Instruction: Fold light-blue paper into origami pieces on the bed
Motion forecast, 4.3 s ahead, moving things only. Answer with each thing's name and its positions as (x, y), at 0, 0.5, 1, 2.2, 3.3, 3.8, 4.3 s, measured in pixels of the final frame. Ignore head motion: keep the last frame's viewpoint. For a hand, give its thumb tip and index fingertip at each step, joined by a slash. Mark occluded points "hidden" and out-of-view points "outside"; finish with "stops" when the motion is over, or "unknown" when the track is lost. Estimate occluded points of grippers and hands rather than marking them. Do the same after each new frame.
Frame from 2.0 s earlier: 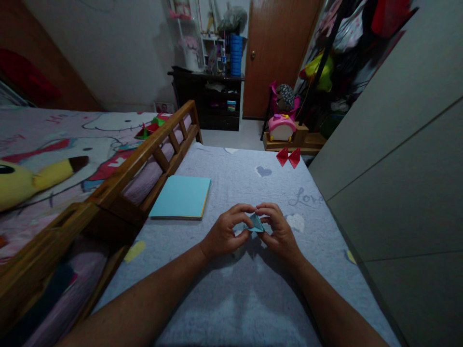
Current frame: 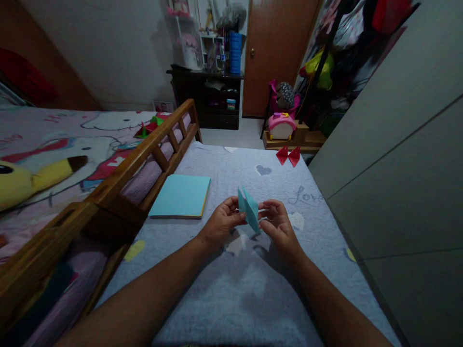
folded light-blue origami paper: (250, 210) (247, 213) (243, 211) (251, 222) (251, 222) (257, 216) (258, 215)
left hand: (249, 214)/(248, 204) (255, 221)/(249, 219) (251, 219)/(244, 213) (257, 225)/(254, 222) (254, 227)/(249, 229) (256, 232)/(256, 223) (248, 223)/(255, 223)
right hand: (261, 222)/(264, 205) (258, 223)/(254, 221) (258, 220)/(257, 221) (252, 222)/(251, 217) (255, 223)/(256, 226) (263, 213)/(264, 210) (262, 215)/(263, 208)

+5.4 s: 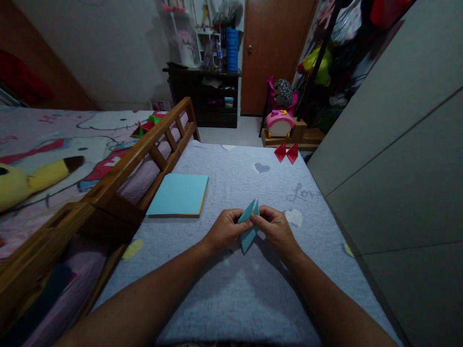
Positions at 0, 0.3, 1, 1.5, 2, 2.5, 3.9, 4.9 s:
folded light-blue origami paper: (249, 227) (250, 227) (249, 226) (250, 226) (250, 226) (250, 225) (253, 230) (257, 232)
right hand: (250, 217)/(250, 218) (251, 215)/(254, 215) (256, 213)/(262, 208) (254, 212)/(257, 215) (255, 211)/(261, 204) (252, 211)/(257, 217) (258, 209)/(264, 215) (255, 212)/(261, 219)

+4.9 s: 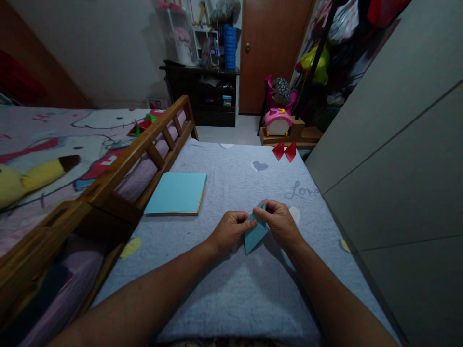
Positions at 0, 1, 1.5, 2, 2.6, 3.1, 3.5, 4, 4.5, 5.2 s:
folded light-blue origami paper: (255, 228) (247, 220) (248, 222) (250, 224) (249, 224) (249, 220) (247, 221) stops
left hand: (262, 222)/(257, 229) (252, 213)/(250, 215) (254, 215)/(250, 217) (257, 217)/(251, 222) (257, 217)/(251, 222) (258, 216)/(252, 216) (253, 208)/(253, 215) (254, 210)/(252, 214) stops
right hand: (253, 209)/(259, 216) (252, 213)/(256, 217) (249, 211)/(254, 216) (250, 210)/(252, 218) (253, 208)/(259, 206) (253, 206)/(253, 211) (253, 207)/(254, 201) (251, 207)/(255, 210) stops

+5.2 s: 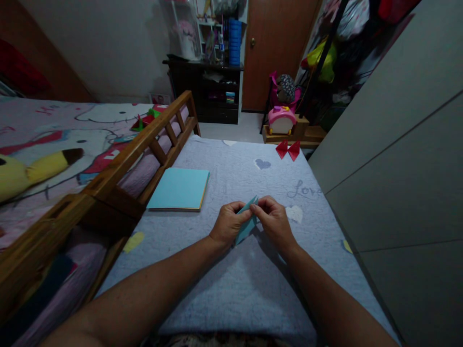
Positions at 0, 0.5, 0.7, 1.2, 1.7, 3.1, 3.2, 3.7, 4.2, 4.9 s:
left hand: (258, 210)/(251, 214) (260, 213)/(253, 217) (260, 215)/(253, 219) (260, 216)/(254, 223) (261, 217)/(256, 226) (244, 219)/(244, 218) (242, 222)/(242, 221) (235, 223)/(237, 223) (243, 215)/(248, 210) (244, 206)/(247, 194)
right hand: (252, 206)/(256, 211) (258, 203)/(260, 209) (270, 194)/(270, 199) (255, 204)/(255, 211) (257, 203)/(262, 215) (252, 217)/(245, 217) (253, 221)/(247, 221) (258, 221)/(251, 221) (255, 222)/(246, 218) (256, 221)/(247, 219)

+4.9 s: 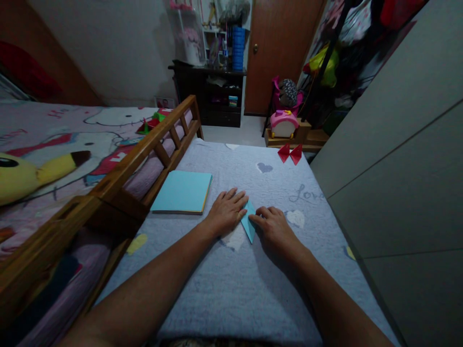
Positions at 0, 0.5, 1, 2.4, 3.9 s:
left hand: (245, 210)/(249, 198) (248, 217)/(253, 210) (247, 211)/(251, 199) (244, 216)/(241, 217) (242, 226)/(245, 222)
right hand: (257, 225)/(249, 222) (258, 225)/(246, 218) (258, 226)/(249, 223) (254, 212)/(253, 215) (250, 215)/(253, 213)

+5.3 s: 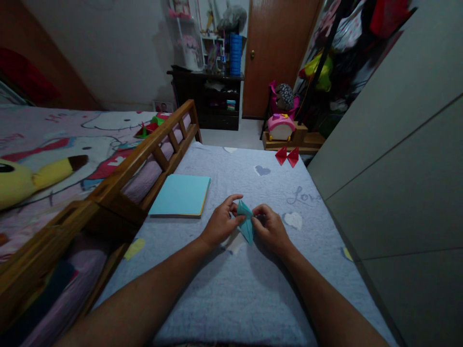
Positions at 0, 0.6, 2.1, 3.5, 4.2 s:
folded light-blue origami paper: (245, 222) (243, 205) (246, 213) (247, 212) (245, 209)
left hand: (246, 217)/(243, 198) (241, 206)/(238, 204) (240, 218)/(240, 220) (244, 217)/(253, 210) (242, 213)/(251, 199)
right hand: (254, 219)/(253, 216) (247, 226)/(248, 214) (252, 219)/(249, 221) (253, 218)/(245, 215) (248, 223)/(242, 221)

